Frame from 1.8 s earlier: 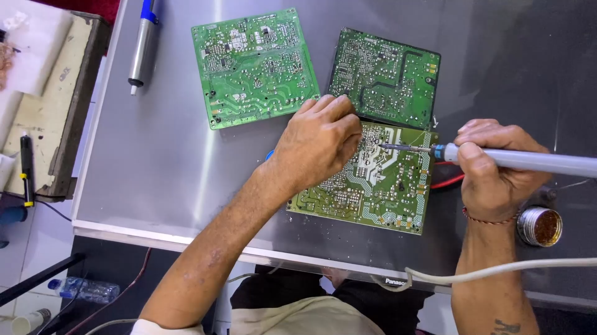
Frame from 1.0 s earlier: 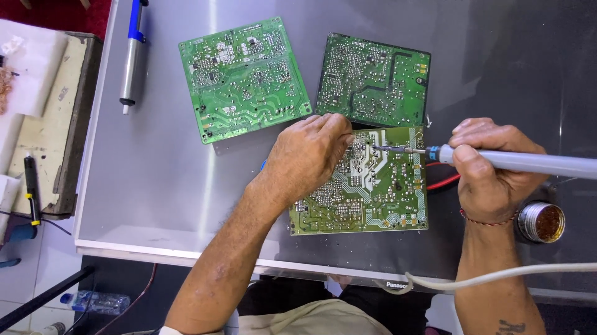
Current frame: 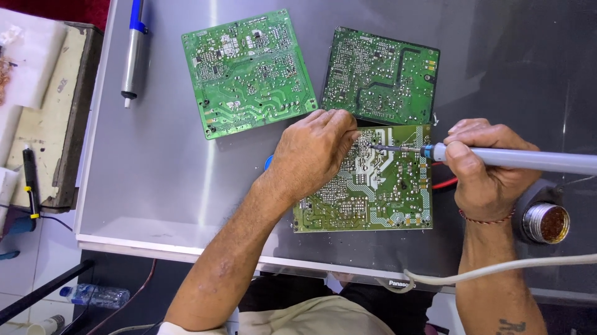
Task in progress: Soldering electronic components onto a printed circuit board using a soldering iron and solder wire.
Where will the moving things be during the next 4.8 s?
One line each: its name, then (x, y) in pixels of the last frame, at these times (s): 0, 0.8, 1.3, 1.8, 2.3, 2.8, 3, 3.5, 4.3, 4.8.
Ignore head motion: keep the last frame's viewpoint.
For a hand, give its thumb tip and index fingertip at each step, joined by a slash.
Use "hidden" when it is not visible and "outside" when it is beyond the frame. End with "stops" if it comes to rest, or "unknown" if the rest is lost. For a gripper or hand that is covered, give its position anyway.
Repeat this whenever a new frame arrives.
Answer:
thin piece of solder wire: (365, 140) (364, 140) (364, 141) (364, 141) (364, 141) (364, 142) (364, 142) (365, 139) (367, 154) (367, 155)
left hand: (356, 133)/(348, 133) (356, 133)/(348, 132) (355, 132)/(347, 133) (355, 132)/(347, 133) (354, 133)/(348, 132) (354, 133)/(348, 132) (354, 133)/(348, 132) (356, 134)/(348, 133) (351, 148)/(353, 154) (354, 145)/(351, 153)

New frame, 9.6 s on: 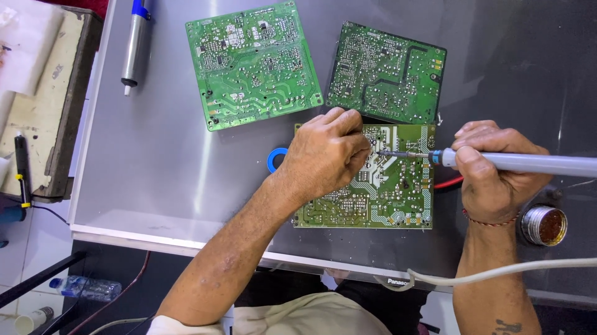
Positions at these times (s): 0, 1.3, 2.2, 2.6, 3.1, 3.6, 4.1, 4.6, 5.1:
soldering iron with gray-blue handle: (497, 161) (509, 160) (506, 161) (505, 160) (506, 162) (515, 160) (507, 160) stops
left hand: (364, 145)/(358, 153) (373, 147)/(372, 148) (375, 149)/(370, 147) (374, 151)/(371, 149) (374, 153)/(370, 148) (371, 143)/(366, 138) (373, 153)/(370, 151) (372, 151)/(370, 152) (372, 151)/(365, 157)
right hand: (464, 149)/(467, 150) (475, 148)/(481, 150) (472, 150)/(477, 152) (469, 148)/(474, 151) (472, 150)/(475, 151) (486, 151)/(489, 148) (474, 149)/(478, 148) stops

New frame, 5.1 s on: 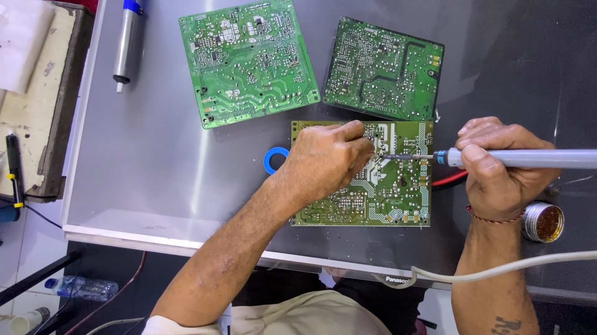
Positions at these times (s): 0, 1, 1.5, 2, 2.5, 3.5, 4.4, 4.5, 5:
soldering iron with gray-blue handle: (502, 158) (515, 160) (533, 230) (495, 220) (487, 219) (485, 221) (488, 219) (486, 219) (494, 214)
thin piece of solder wire: (379, 154) (377, 138) (368, 134) (374, 167) (375, 167) (373, 166) (375, 165) (375, 165) (375, 157)
left hand: (369, 149)/(363, 155) (367, 134)/(356, 128) (357, 135)/(354, 129) (364, 170)/(361, 164) (365, 170)/(364, 168) (365, 170)/(362, 168) (363, 168)/(362, 165) (364, 167)/(362, 164) (364, 160)/(361, 155)
right hand: (469, 149)/(473, 147) (483, 150)/(486, 151) (521, 217)/(518, 206) (475, 202)/(476, 198) (468, 202)/(467, 195) (465, 203)/(464, 195) (469, 202)/(469, 194) (467, 201)/(466, 193) (476, 196)/(473, 190)

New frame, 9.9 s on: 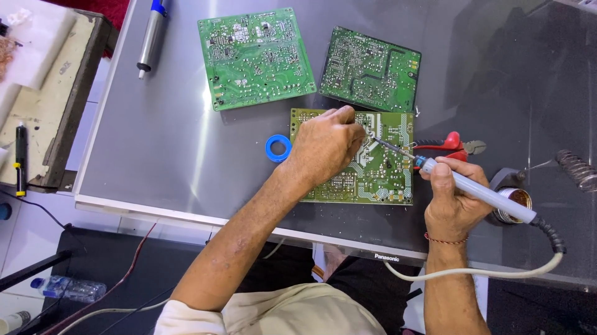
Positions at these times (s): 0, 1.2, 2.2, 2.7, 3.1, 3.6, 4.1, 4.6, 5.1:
soldering iron with gray-blue handle: (458, 181) (461, 183) (460, 181) (489, 175) (472, 154) (467, 154) stops
thin piece of solder wire: (369, 137) (368, 132) (367, 132) (368, 125) (363, 121) (368, 125) stops
left hand: (360, 136)/(356, 142) (358, 131)/(354, 134) (358, 132)/(355, 131) (359, 122)/(353, 121) (349, 120)/(356, 117) (356, 127)/(357, 128) (357, 128)/(359, 129) (352, 130)/(351, 139) (358, 127)/(353, 134)
right hand: (439, 165)/(441, 162) (445, 166)/(444, 163) (442, 164)/(443, 161) (470, 158)/(469, 153) (456, 138)/(450, 142) (450, 138)/(446, 140) stops

